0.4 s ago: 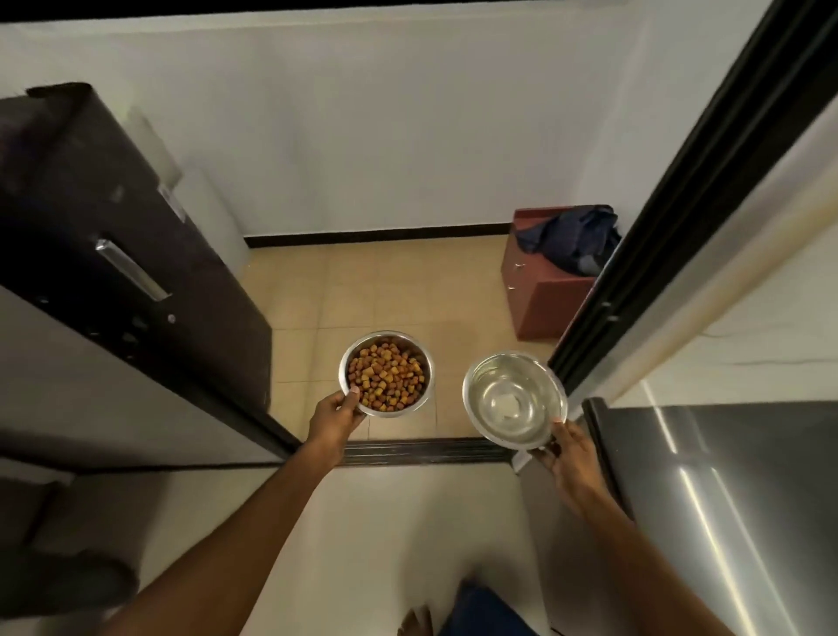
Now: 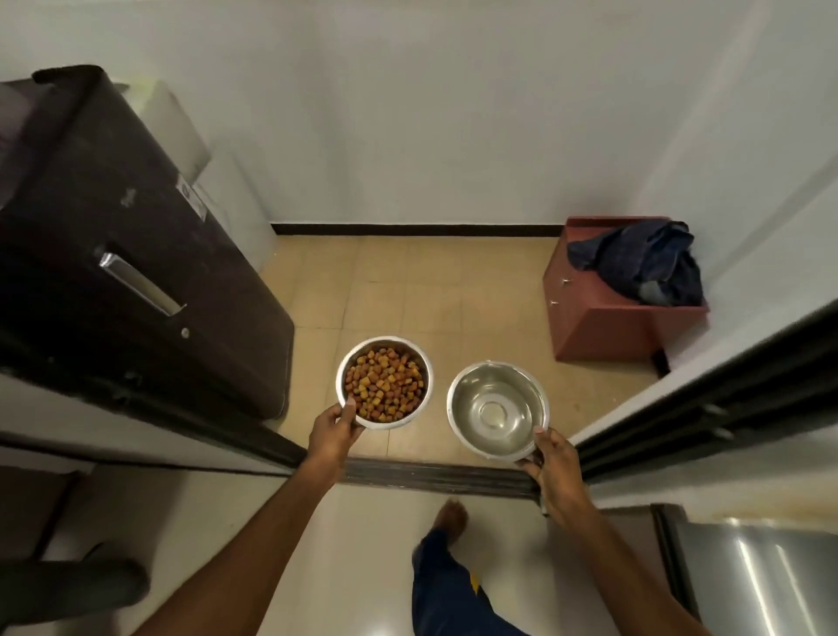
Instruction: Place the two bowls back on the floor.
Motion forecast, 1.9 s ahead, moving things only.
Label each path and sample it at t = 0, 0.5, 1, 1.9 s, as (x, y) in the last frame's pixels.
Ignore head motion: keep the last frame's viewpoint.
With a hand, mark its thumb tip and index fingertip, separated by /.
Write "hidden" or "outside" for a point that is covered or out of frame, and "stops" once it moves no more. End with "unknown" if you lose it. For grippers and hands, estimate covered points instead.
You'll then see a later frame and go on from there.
steel bowl of kibble: (385, 383) (394, 311) (417, 309) (427, 335)
steel bowl of water: (498, 410) (496, 322) (485, 328) (472, 343)
left hand: (356, 400)/(365, 406) (368, 326)/(373, 334) (401, 318)/(406, 323) (415, 337)/(416, 345)
right hand: (534, 430)/(521, 427) (526, 336)/(515, 336) (501, 340)/(496, 340) (481, 352)/(478, 357)

